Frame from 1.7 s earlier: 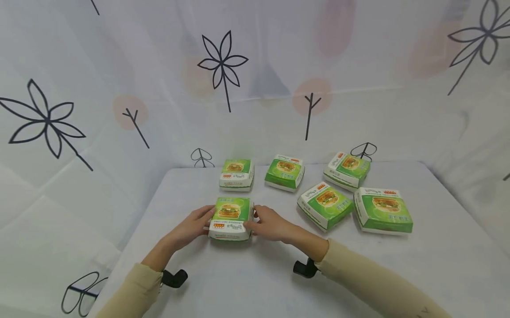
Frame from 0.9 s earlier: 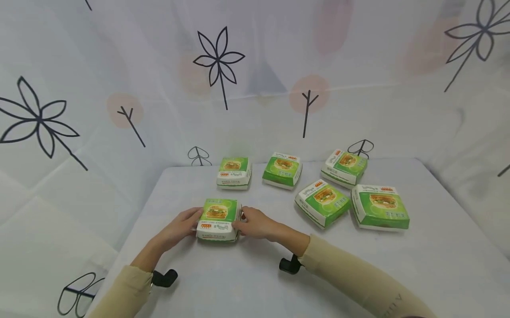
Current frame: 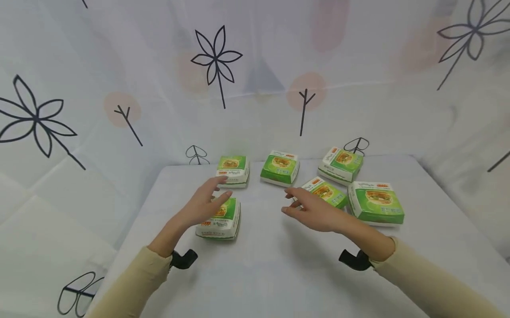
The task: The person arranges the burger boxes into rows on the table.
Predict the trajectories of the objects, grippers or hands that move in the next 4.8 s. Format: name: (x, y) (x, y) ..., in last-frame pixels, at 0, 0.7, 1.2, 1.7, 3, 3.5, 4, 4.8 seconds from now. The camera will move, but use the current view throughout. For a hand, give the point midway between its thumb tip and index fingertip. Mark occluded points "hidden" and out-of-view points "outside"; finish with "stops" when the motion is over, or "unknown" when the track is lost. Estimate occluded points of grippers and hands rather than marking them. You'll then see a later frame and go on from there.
left hand: (236, 187) (266, 170) (273, 163) (274, 165) (270, 167) (275, 168) (279, 174) (273, 171)
right hand: (290, 202) (312, 167) (309, 154) (302, 153) (302, 162) (302, 165) (298, 158) (301, 158)

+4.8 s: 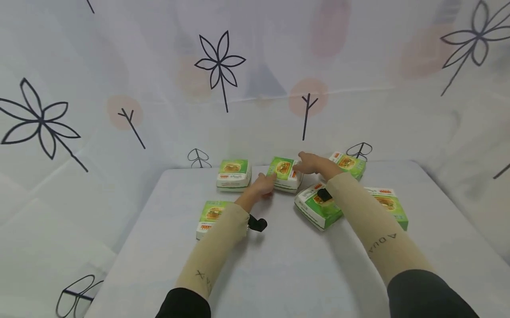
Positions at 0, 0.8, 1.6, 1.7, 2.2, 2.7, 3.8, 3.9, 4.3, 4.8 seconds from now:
left hand: (275, 174) (276, 175) (281, 173) (281, 173) (280, 171) (278, 170) (310, 198) (309, 195) (309, 202) (308, 200)
right hand: (304, 161) (305, 167) (306, 174) (306, 174) (306, 172) (319, 169) (335, 192) (336, 194) (333, 187) (336, 193)

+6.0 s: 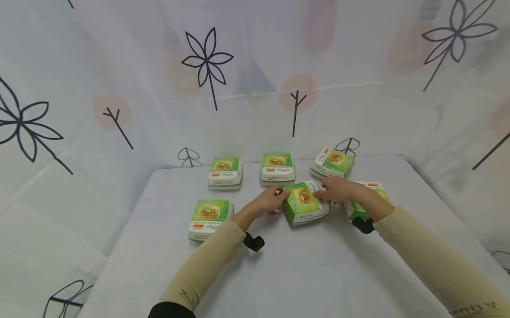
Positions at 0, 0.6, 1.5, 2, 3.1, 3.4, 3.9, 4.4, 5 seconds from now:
green and white burger box: (305, 202) (304, 202) (305, 202) (305, 201) (285, 209) (281, 211) (279, 216) (281, 218) (282, 219)
left hand: (294, 192) (293, 193) (293, 196) (295, 191) (277, 197) (273, 199) (270, 203) (273, 207) (273, 206)
right hand: (325, 195) (320, 188) (324, 190) (324, 202) (307, 210) (305, 213) (301, 219) (304, 220) (305, 221)

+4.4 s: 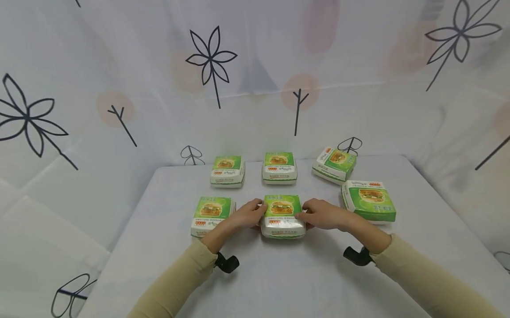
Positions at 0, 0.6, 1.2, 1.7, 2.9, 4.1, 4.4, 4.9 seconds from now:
left hand: (274, 205) (274, 204) (281, 182) (310, 165) (326, 163) (327, 167) stops
right hand: (305, 218) (306, 219) (320, 202) (346, 174) (353, 158) stops

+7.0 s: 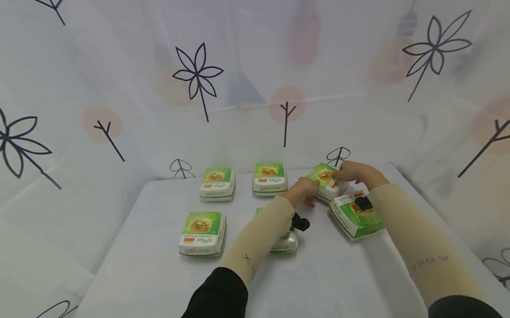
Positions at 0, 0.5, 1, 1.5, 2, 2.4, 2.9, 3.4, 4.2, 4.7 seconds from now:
left hand: (319, 181) (322, 182) (326, 186) (324, 178) (318, 172) (327, 182) (344, 208) (354, 213) (349, 212) (348, 215)
right hand: (346, 175) (347, 177) (348, 180) (348, 174) (356, 173) (369, 179) (375, 196) (377, 201) (376, 195) (379, 204)

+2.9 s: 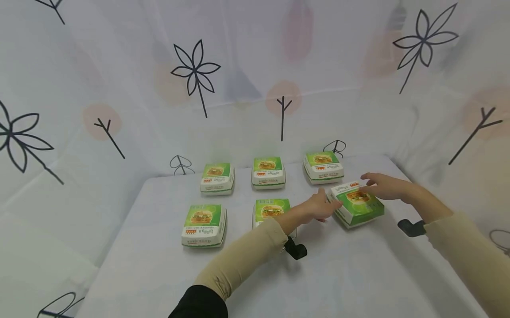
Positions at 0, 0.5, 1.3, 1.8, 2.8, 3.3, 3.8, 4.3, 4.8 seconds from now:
right hand: (370, 186) (371, 191) (370, 185) (373, 194) (371, 196) (372, 196) (373, 196) (371, 199) (370, 204)

